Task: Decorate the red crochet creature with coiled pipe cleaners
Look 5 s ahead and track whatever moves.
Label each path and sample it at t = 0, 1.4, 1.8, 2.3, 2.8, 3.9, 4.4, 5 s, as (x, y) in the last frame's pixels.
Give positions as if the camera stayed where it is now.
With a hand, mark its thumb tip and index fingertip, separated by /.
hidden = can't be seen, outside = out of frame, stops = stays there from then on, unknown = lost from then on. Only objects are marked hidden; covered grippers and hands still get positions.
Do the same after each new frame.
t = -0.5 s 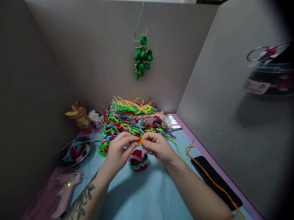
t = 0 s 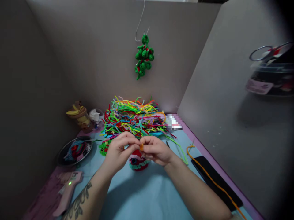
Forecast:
small coiled orange pipe cleaner: (142, 147) (139, 140) (140, 140) (143, 137) (143, 143) (138, 140) stops
left hand: (138, 144)/(141, 146) (136, 140)/(138, 141) (138, 140)/(139, 139) (140, 141)/(140, 141) (142, 146)/(142, 138) (141, 142)/(139, 146) (142, 144)/(144, 142) (142, 142)/(137, 142)
right hand: (142, 149)/(142, 149) (138, 142)/(139, 143) (141, 143)/(140, 145) (144, 138)/(144, 140) (144, 143)/(143, 144) (145, 142)/(138, 140) (145, 141)/(141, 138) (140, 139)/(140, 141)

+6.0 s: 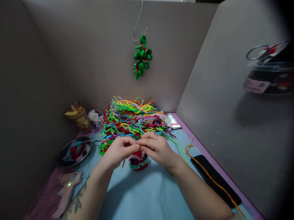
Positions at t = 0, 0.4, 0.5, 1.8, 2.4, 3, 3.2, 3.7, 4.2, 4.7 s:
small coiled orange pipe cleaner: (139, 146) (140, 144) (140, 143) (140, 143) (142, 140) (139, 137) (136, 135) (138, 138) stops
left hand: (140, 146)/(136, 151) (140, 144)/(137, 150) (140, 144)/(137, 152) (140, 145)/(142, 147) (140, 141)/(140, 144) (139, 137)/(140, 134) (136, 136)/(136, 129) (140, 136)/(139, 140) (138, 138)/(139, 141) (140, 139)/(139, 142)
right hand: (141, 147)/(134, 144) (143, 143)/(138, 142) (142, 143)/(138, 142) (144, 142)/(138, 141) (142, 139)/(140, 138) (139, 138)/(136, 144) (137, 141)/(131, 136) (142, 139)/(137, 135) (143, 138)/(139, 139) (141, 138)/(141, 140)

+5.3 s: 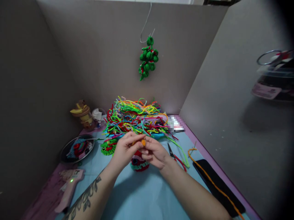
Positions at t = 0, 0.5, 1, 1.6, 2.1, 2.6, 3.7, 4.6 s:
left hand: (142, 143)/(146, 137) (141, 139)/(142, 144) (144, 140)/(144, 149) (147, 148)/(143, 146) (143, 142)/(146, 138) (139, 137)/(139, 134) (145, 142)/(139, 138) (142, 145)/(140, 132)
right hand: (142, 142)/(143, 141) (143, 142)/(143, 137) (145, 143)/(143, 142) (148, 146)/(146, 144) (144, 141)/(142, 139) (141, 141)/(141, 142) (147, 140)/(145, 141) (142, 144)/(140, 142)

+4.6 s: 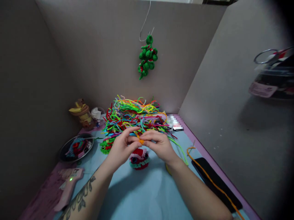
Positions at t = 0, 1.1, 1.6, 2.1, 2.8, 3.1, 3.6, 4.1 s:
left hand: (141, 143)/(139, 130) (144, 141)/(145, 146) (142, 139)/(145, 142) (142, 139)/(142, 144) (146, 141)/(146, 141) (143, 138)/(145, 137) (143, 136)/(143, 144) (143, 141)/(143, 145)
right hand: (141, 143)/(140, 140) (148, 141)/(143, 138) (147, 140)/(143, 134) (145, 142)/(140, 137) (147, 143)/(141, 138) (146, 142)/(139, 138) (145, 141)/(139, 134) (144, 143)/(139, 143)

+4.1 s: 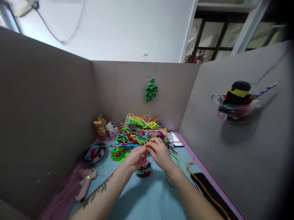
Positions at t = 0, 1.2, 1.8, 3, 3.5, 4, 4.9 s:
small coiled orange pipe cleaner: (147, 148) outside outside outside outside (147, 193) (150, 193)
left hand: (148, 146)/(147, 150) outside outside outside outside (149, 196)/(150, 197) (151, 188)/(150, 204)
right hand: (148, 148)/(144, 148) outside outside outside outside (145, 193)/(147, 196) (150, 197)/(150, 194)

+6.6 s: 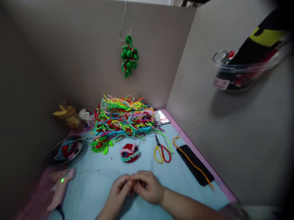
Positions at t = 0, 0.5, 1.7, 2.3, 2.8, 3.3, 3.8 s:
small coiled orange pipe cleaner: (133, 183) (133, 175) (133, 177) (133, 180) (133, 179) (132, 176) (132, 179)
left hand: (133, 181)/(133, 189) (133, 175)/(132, 182) (132, 176)/(133, 183) (133, 180)/(131, 184) (133, 178)/(132, 183) (131, 177)/(132, 179) (132, 178)/(133, 179)
right hand: (133, 189)/(128, 182) (132, 180)/(128, 174) (134, 178)/(130, 173) (133, 182)/(130, 178) (132, 179)/(131, 180) (132, 177)/(129, 174) (132, 180)/(130, 177)

